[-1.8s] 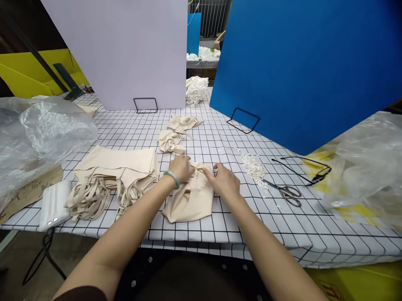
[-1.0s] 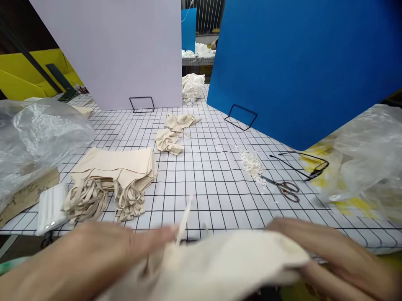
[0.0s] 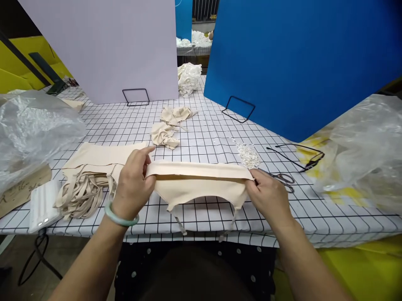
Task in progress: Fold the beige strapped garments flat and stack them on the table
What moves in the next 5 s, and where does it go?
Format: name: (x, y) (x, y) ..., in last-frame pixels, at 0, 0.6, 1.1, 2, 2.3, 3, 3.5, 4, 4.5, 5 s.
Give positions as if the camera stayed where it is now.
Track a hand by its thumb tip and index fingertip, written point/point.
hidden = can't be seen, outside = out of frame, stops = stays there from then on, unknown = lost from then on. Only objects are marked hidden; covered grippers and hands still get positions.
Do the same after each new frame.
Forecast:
left hand: (151, 172)/(160, 152) (169, 191)/(166, 170) (176, 188)/(169, 171) (172, 174)/(165, 159) (182, 194)/(179, 173) (236, 212)/(244, 208) (233, 210)/(242, 208) (233, 214)/(243, 210) (240, 217)/(249, 215) (236, 219)/(250, 216)
right hand: (248, 180)/(249, 186) (240, 189)/(236, 177) (230, 167)/(235, 169) (227, 165)/(231, 170) (229, 168)/(233, 166) (244, 217)/(247, 224) (245, 217)/(247, 221) (243, 217)/(245, 222) (271, 234)/(261, 231) (295, 191)/(286, 189)

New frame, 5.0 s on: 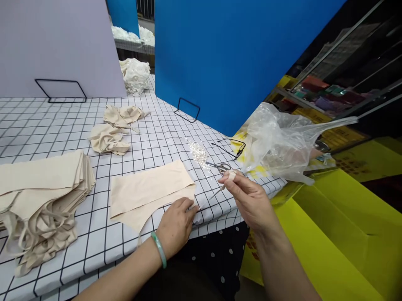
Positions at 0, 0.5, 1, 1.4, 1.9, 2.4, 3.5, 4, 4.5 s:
left hand: (190, 216)/(201, 209) (186, 199)/(185, 202) (165, 197)/(168, 195) (165, 193)/(169, 195) (165, 190)/(169, 192) (166, 188)/(170, 193) (165, 189)/(170, 193) (180, 186)/(185, 175) (122, 174)/(120, 165)
right hand: (224, 181)/(219, 180) (187, 194)/(187, 209) (176, 195)/(177, 205) (172, 197)/(172, 204) (174, 194)/(172, 201) (171, 189)/(170, 196) (170, 188)/(169, 193) (190, 230)/(190, 217) (189, 174)/(191, 174)

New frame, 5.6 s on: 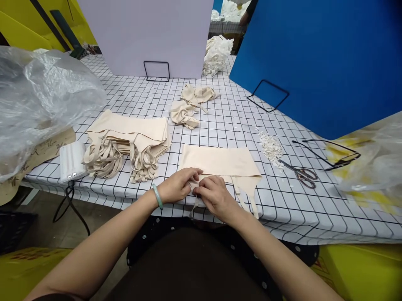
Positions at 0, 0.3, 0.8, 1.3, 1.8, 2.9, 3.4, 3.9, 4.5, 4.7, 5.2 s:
metal scissors: (301, 174) (301, 174) (301, 174) (301, 174) (301, 174) (312, 179) (266, 178) (217, 197) (216, 194) stops
left hand: (187, 186)/(201, 181) (187, 185)/(199, 184) (195, 200)/(196, 198) (198, 196)/(197, 199) (196, 193)/(195, 199) (207, 212)/(206, 214) (202, 189)/(200, 193) stops
right hand: (201, 191)/(194, 193) (200, 191)/(192, 191) (207, 192)/(201, 192) (207, 193)/(201, 194) (260, 176)/(258, 168) (302, 179)/(315, 180) (264, 186)/(267, 180) (216, 210)/(226, 208) (214, 205)/(224, 207) stops

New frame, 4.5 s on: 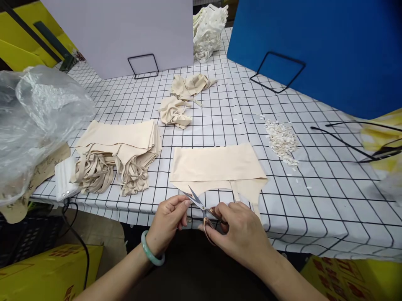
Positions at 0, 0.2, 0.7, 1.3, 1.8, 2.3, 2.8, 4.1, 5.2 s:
beige strapped camisole: (217, 167) (218, 167) (217, 168) (218, 168) (218, 168) (217, 167) (215, 168) (208, 166) (205, 169)
metal scissors: (205, 211) (206, 211) (205, 210) (206, 210) (207, 210) (308, 173) (347, 183) (339, 182) (339, 182)
left hand: (192, 200)/(192, 204) (192, 199)/(192, 202) (192, 199)/(193, 204) (192, 199)/(193, 203) (194, 199)/(194, 202) (192, 198)/(192, 200) (195, 230)/(194, 228) (192, 200)/(186, 212) (192, 201)/(193, 212)
right hand: (208, 219)/(219, 222) (208, 219)/(220, 221) (208, 219)/(219, 221) (209, 219)/(219, 221) (212, 217)/(220, 220) (294, 185)/(308, 189) (337, 183)/(351, 189) (196, 176)/(194, 177) (210, 142)/(212, 139)

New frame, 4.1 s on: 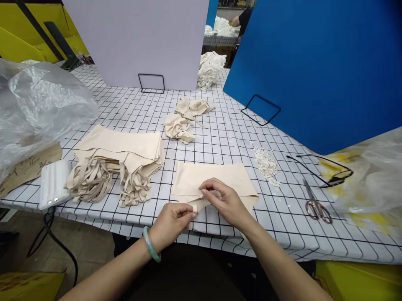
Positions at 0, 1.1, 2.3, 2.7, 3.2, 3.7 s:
left hand: (197, 213)/(190, 225) (197, 214)/(196, 225) (196, 199)/(200, 198) (194, 188)/(198, 193) stops
right hand: (204, 189)/(201, 191) (221, 161)/(220, 157) (206, 202)/(209, 216) (196, 196)/(196, 204) (196, 193)/(194, 196) (202, 190)/(199, 194)

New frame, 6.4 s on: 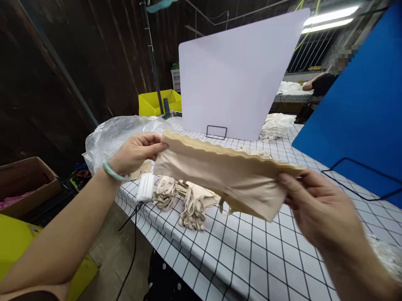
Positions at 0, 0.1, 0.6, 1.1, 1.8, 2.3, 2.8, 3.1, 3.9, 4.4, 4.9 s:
beige strapped camisole: (223, 176) (200, 174) (193, 181) (194, 179) (189, 178) (189, 172) stops
beige strapped camisole: (248, 155) (248, 155) (248, 155) (248, 155) (248, 155) (248, 154) (286, 142) (317, 200) (274, 234) (311, 241) (315, 215)
left hand: (167, 146)/(166, 147) (156, 143)/(155, 145) (176, 164)/(173, 163) (180, 159)/(181, 155) (169, 158)/(171, 153) (226, 188)/(233, 174) (263, 165)/(255, 145) (292, 196)/(286, 203) (274, 215)/(266, 210) (301, 199)/(311, 216) (365, 266)/(373, 243)
right hand: (280, 177)/(275, 169) (245, 171)/(241, 167) (215, 174)/(217, 179) (211, 173)/(213, 164) (206, 180)/(207, 171) (245, 158)/(248, 155) (303, 118)/(301, 130) (360, 151)/(361, 165) (314, 243)/(305, 233) (357, 228)/(358, 223) (299, 239)/(309, 210)

